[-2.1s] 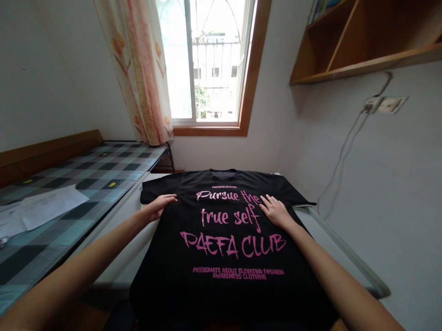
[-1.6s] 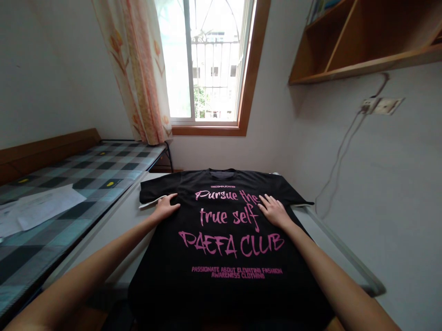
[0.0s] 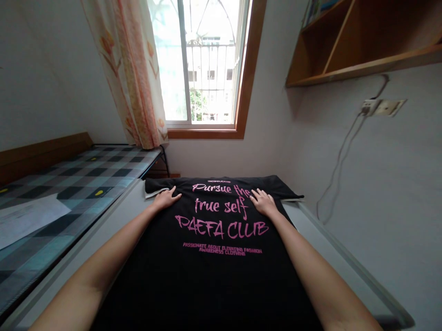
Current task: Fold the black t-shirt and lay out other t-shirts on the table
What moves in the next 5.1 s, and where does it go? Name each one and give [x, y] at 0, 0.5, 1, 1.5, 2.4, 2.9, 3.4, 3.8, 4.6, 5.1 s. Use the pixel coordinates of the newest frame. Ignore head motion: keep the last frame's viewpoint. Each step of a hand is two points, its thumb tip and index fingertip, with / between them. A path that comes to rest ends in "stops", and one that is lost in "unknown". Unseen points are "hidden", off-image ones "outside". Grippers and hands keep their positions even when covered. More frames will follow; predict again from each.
black t-shirt with pink lettering: [221, 234] [220, 223] [221, 219] [220, 222] [221, 234] [222, 232] [221, 232] [206, 233] [189, 233] [190, 229]
white t-shirt: hidden hidden hidden [145, 313] [134, 314] [198, 317] [258, 319] [302, 321] [235, 315] [238, 308]
left hand: [181, 194]/[175, 187] [184, 186]/[179, 180] [182, 184]/[178, 180] [181, 196]/[185, 193] [154, 321]/[189, 251] [162, 283]/[186, 256] [166, 256]/[175, 255] [147, 248]/[149, 251] [134, 248]/[148, 230] [199, 243]/[197, 221]

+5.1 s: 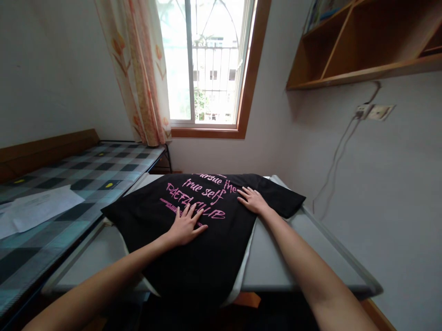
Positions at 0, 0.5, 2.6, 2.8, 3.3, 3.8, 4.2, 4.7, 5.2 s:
black t-shirt with pink lettering: [197, 216] [196, 218] [195, 220] [194, 219] [198, 219] [206, 220] [205, 211] [208, 196] [210, 198]
white t-shirt: [238, 280] [236, 282] [211, 298] [212, 296] [235, 271] [215, 274] [170, 291] [155, 242] [196, 217]
left hand: [206, 226]/[203, 210] [202, 230]/[202, 212] [192, 264]/[199, 236] [208, 277]/[211, 238] [229, 291]/[229, 242] [194, 281]/[209, 243] [188, 250]/[201, 227] [183, 213]/[196, 200] [178, 216]/[189, 202]
right hand: [236, 199]/[236, 191] [238, 203]/[239, 193] [271, 193]/[273, 196] [262, 189]/[268, 194] [271, 197]/[278, 198] [287, 214]/[293, 217] [272, 205]/[276, 207] [265, 194]/[269, 197] [268, 202]/[273, 205]

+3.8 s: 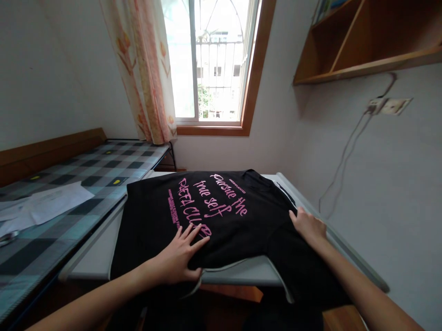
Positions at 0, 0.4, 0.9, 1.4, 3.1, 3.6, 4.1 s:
black t-shirt with pink lettering: [209, 216] [208, 208] [211, 193] [213, 195] [213, 205] stops
white t-shirt: [218, 268] [174, 283] [159, 236] [199, 214] [186, 235] [122, 250] [131, 248]
left hand: [198, 274]/[212, 239] [191, 244]/[204, 223] [187, 209]/[199, 197] [182, 212]/[193, 199] [145, 222]/[157, 226] [156, 210]/[162, 205] [160, 207]/[164, 197]
right hand: [291, 212]/[297, 215] [276, 202]/[280, 205] [269, 192]/[273, 195] [271, 199]/[277, 203] [284, 219]/[287, 210] [288, 218]/[290, 206] [289, 220]/[290, 212]

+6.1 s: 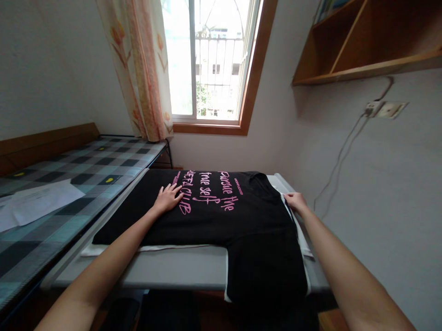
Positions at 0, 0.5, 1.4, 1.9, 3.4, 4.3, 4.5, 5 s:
white t-shirt: [166, 247] [166, 246] [166, 247] [165, 247] [165, 247] [169, 233] stops
left hand: [184, 194]/[182, 186] [183, 194]/[182, 187] [183, 194]/[182, 187] [181, 193]/[180, 186] [179, 198]/[176, 188] [180, 192]/[177, 183] [179, 196]/[178, 188] [180, 203]/[180, 191]

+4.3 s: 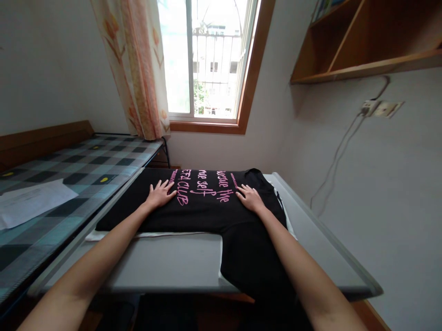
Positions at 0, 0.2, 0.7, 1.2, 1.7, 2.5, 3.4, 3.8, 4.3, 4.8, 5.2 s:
white t-shirt: [166, 234] [166, 234] [164, 235] [161, 243] [158, 249] [258, 271] stops
left hand: [177, 192]/[174, 183] [176, 197]/[175, 188] [177, 203]/[177, 191] [175, 208]/[175, 195] [173, 212]/[173, 197] [157, 202]/[158, 193] [225, 240]/[237, 232] [220, 262]/[237, 253] [229, 268]/[245, 267] [224, 219]/[231, 205] [225, 207]/[226, 211]
right hand: [235, 193]/[236, 187] [242, 197]/[243, 190] [250, 201]/[252, 192] unknown

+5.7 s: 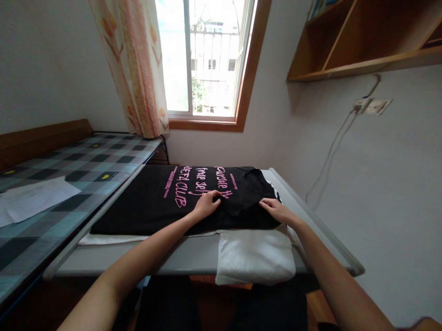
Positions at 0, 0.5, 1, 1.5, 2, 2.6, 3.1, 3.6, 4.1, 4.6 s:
left hand: [219, 200]/[223, 196] [219, 202]/[219, 194] [224, 214]/[228, 205] [217, 207]/[213, 202] [212, 207]/[210, 204] [209, 205]/[210, 200] [221, 210]/[226, 204] [224, 213]/[228, 209] [224, 218]/[224, 202] [203, 210]/[205, 198]
right hand: [257, 202]/[261, 210] [259, 208]/[266, 215] [254, 194]/[253, 197] [257, 207]/[266, 213] [262, 211]/[270, 216] [263, 206]/[268, 212] [259, 202]/[263, 202] [251, 200]/[251, 196] [237, 210]/[235, 200] [264, 212]/[258, 204]

